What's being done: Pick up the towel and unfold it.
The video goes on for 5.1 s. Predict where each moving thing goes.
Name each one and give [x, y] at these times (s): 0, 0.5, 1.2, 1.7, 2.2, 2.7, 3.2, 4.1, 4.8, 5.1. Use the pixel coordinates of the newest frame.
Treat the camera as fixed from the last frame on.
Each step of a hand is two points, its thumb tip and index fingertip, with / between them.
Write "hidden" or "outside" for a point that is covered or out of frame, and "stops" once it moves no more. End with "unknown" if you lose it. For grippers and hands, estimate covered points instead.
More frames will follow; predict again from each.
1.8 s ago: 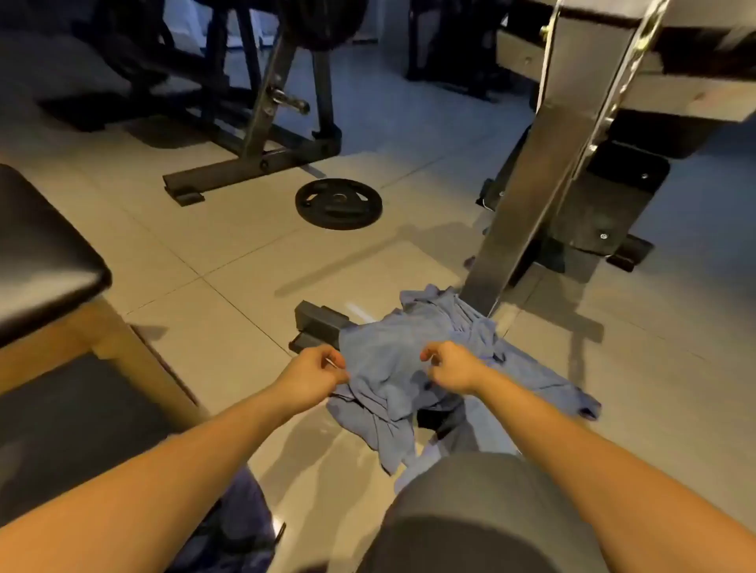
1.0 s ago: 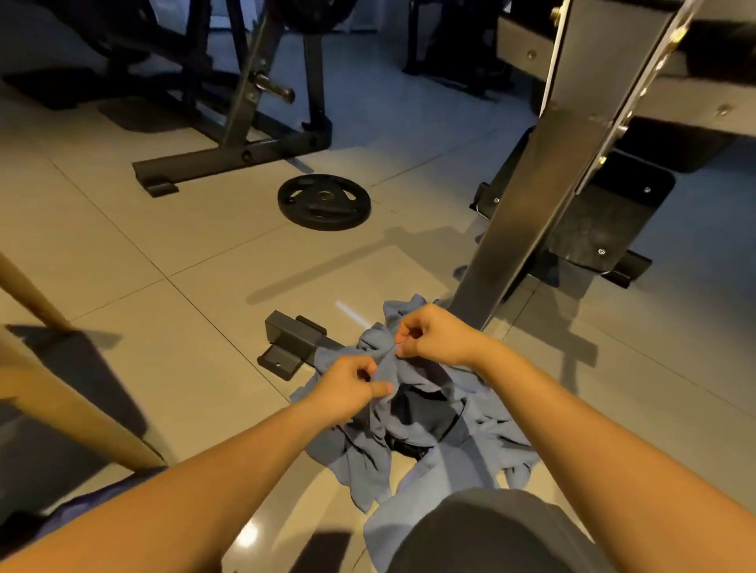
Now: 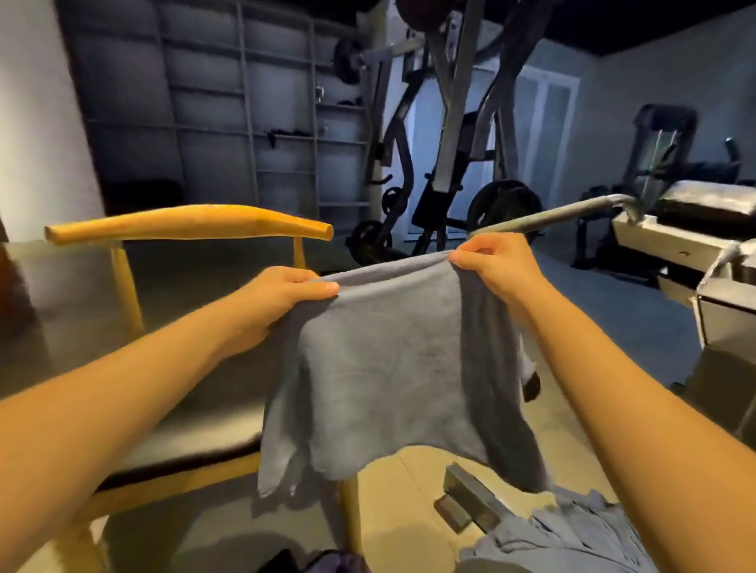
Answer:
blue-gray towel: [396, 360] [229, 340] [210, 374] [204, 382] [205, 353] [230, 355] [237, 352] [223, 351] [241, 369] [238, 372]
left hand: [340, 290]/[334, 305] [153, 259]/[154, 269] [159, 357]/[149, 355] [116, 419]/[103, 423] [120, 307]/[126, 305] [143, 359]/[158, 365] [210, 345]/[209, 344] [240, 352]/[249, 353] [238, 362]/[236, 357] [201, 397]/[199, 399]
right hand: [451, 256]/[453, 262] [307, 229]/[310, 231] [276, 345]/[281, 332] [268, 417]/[279, 416] [310, 288]/[311, 295] [306, 322]/[308, 339] [270, 326]/[267, 326] [256, 342]/[250, 341] [280, 351]/[268, 350] [318, 349]/[306, 344]

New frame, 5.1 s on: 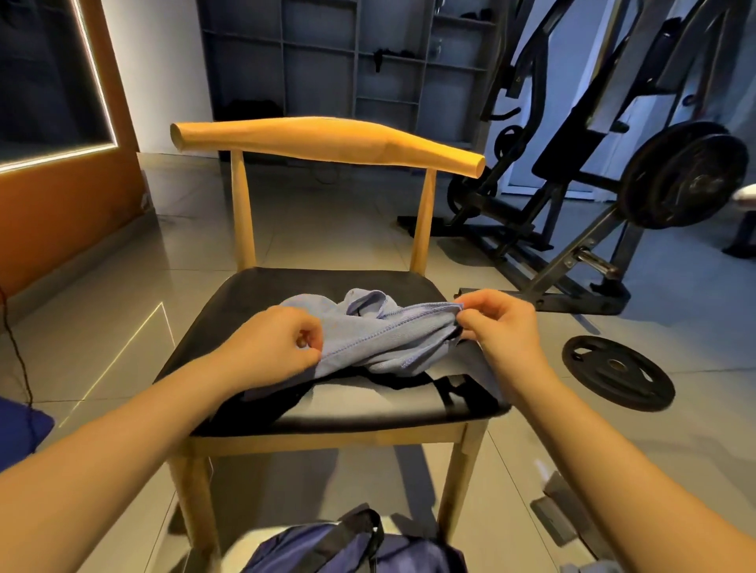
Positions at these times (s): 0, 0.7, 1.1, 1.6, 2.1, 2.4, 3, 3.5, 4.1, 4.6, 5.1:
blue-gray towel: [366, 334] [399, 338] [399, 339] [384, 343] [386, 349] [390, 355] [389, 342] [383, 336] [382, 333] [378, 306] [332, 200]
left hand: [318, 353]/[317, 356] [311, 317]/[317, 320] [327, 317]/[334, 318] [343, 311]/[351, 310] [343, 316]/[350, 316] [355, 331]/[356, 327] [356, 301]/[356, 301] [307, 281]/[304, 282] [296, 277]/[290, 275] [273, 243]/[274, 236] [183, 71]/[180, 59]
right hand: [464, 321]/[451, 312] [512, 341]/[489, 330] [484, 292]/[482, 313] [407, 314]/[413, 321] [430, 316]/[431, 322] [433, 319]/[434, 326] [443, 277]/[451, 304] [490, 297]/[487, 295] [497, 299]/[491, 293] [502, 266]/[493, 259] [479, 111]/[473, 106]

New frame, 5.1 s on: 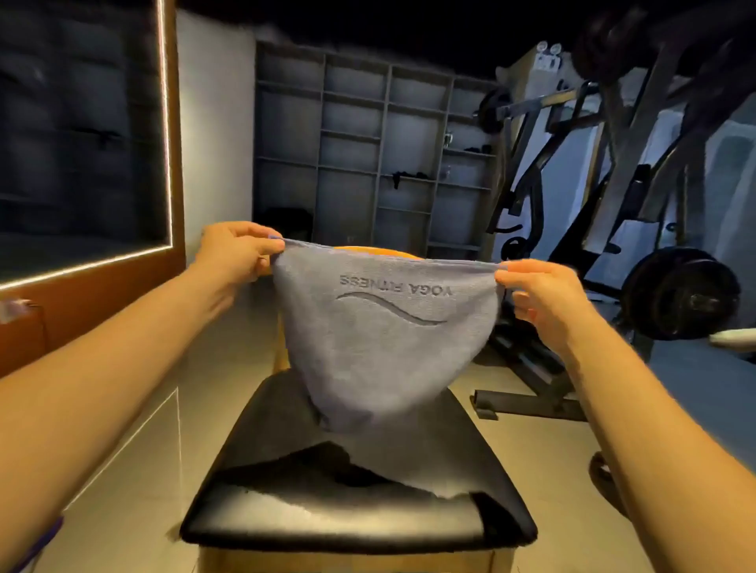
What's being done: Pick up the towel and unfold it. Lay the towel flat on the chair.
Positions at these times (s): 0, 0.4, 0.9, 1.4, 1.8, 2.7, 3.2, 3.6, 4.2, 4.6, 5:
blue-gray towel: [378, 331] [356, 349] [372, 311] [371, 365] [371, 321] [362, 480] [365, 490] [365, 490] [360, 483] stops
left hand: [284, 244]/[285, 240] [271, 249]/[271, 246] [285, 281]/[287, 280] [284, 280]/[286, 279] [275, 312]/[277, 309] [248, 534]/[242, 539] [309, 448]/[292, 462] [363, 386]/[352, 383] [333, 388]/[329, 388] [348, 392]/[336, 384] [312, 373]/[310, 374]
right hand: [493, 276]/[489, 270] [461, 270]/[452, 266] [458, 308]/[455, 307] [465, 296]/[465, 286] [466, 338]/[460, 336] [472, 541]/[476, 551] [456, 467]/[459, 478] [403, 400]/[398, 403] [385, 394]/[384, 400] [389, 394]/[389, 397] [393, 394]/[392, 397]

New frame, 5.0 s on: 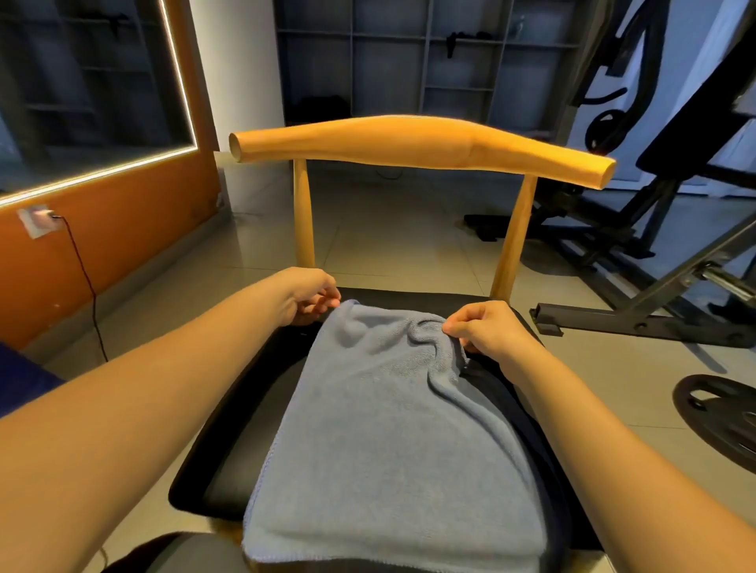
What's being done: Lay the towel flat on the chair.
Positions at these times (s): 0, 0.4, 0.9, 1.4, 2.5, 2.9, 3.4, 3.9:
blue-gray towel: [396, 431] [399, 434] [396, 427] [397, 444] [407, 448] [415, 448] stops
left hand: [336, 297]/[334, 298] [380, 308]/[356, 313] [337, 290]/[333, 295] [351, 289]/[351, 288] [402, 357]/[407, 366] [411, 352]/[411, 357] stops
right hand: [444, 325]/[442, 330] [444, 328]/[443, 331] [452, 330]/[450, 334] [469, 336]/[463, 338] [456, 375]/[458, 376] [498, 350]/[504, 365] [474, 352]/[472, 356] [484, 336]/[488, 343]

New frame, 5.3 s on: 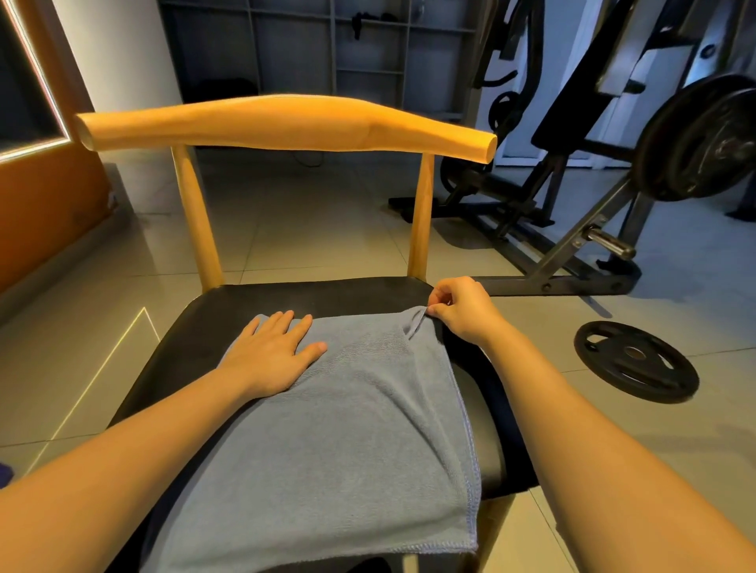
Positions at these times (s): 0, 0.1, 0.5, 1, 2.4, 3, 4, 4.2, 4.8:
left hand: [324, 342]/[310, 312] [324, 341]/[311, 311] [324, 341]/[310, 311] [324, 336]/[307, 315] [245, 304]/[232, 295] [346, 342]/[332, 314] [372, 373]/[355, 335] [376, 371]/[357, 336] [300, 462]/[288, 392]
right hand: [430, 307]/[430, 311] [440, 298]/[439, 302] [436, 308]/[440, 311] [437, 324]/[442, 321] [426, 311]/[428, 311] [418, 350]/[435, 352] [452, 380]/[454, 376] [443, 389]/[452, 386] [469, 461]/[478, 450]

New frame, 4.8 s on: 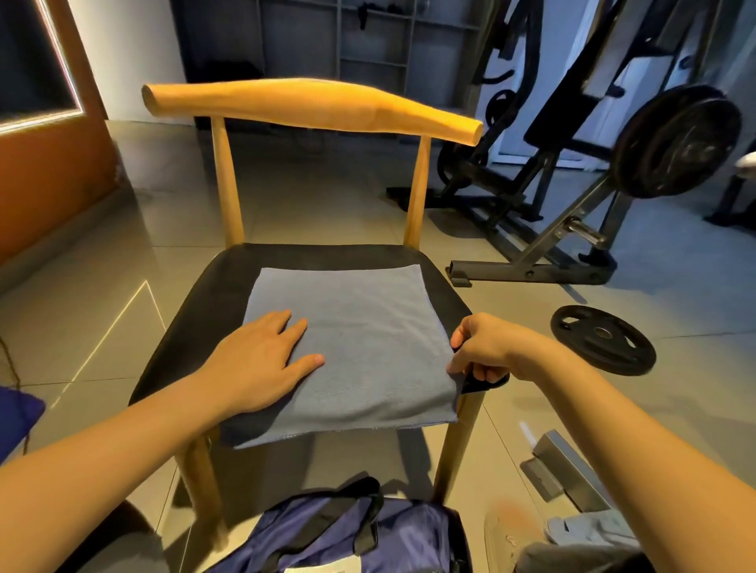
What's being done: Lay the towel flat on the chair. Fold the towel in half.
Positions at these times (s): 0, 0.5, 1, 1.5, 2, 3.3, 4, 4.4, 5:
blue-gray towel: [343, 348] [343, 353] [345, 342] [337, 305] [340, 283] [341, 311] [341, 316] [336, 316] [328, 317]
left hand: [322, 352]/[308, 315] [281, 277]/[272, 273] [282, 244]/[278, 252] [259, 217]/[256, 220] [255, 201]/[254, 205] [242, 337]/[236, 337] [272, 280]/[263, 280] [265, 281]/[251, 285] [239, 282]/[243, 283]
right hand: [447, 366]/[454, 360] [434, 297]/[436, 297] [415, 253]/[420, 255] [414, 219]/[412, 217] [419, 208]/[419, 205] [449, 312]/[449, 315] [426, 284]/[424, 284] [404, 271]/[409, 280] [396, 273]/[403, 274]

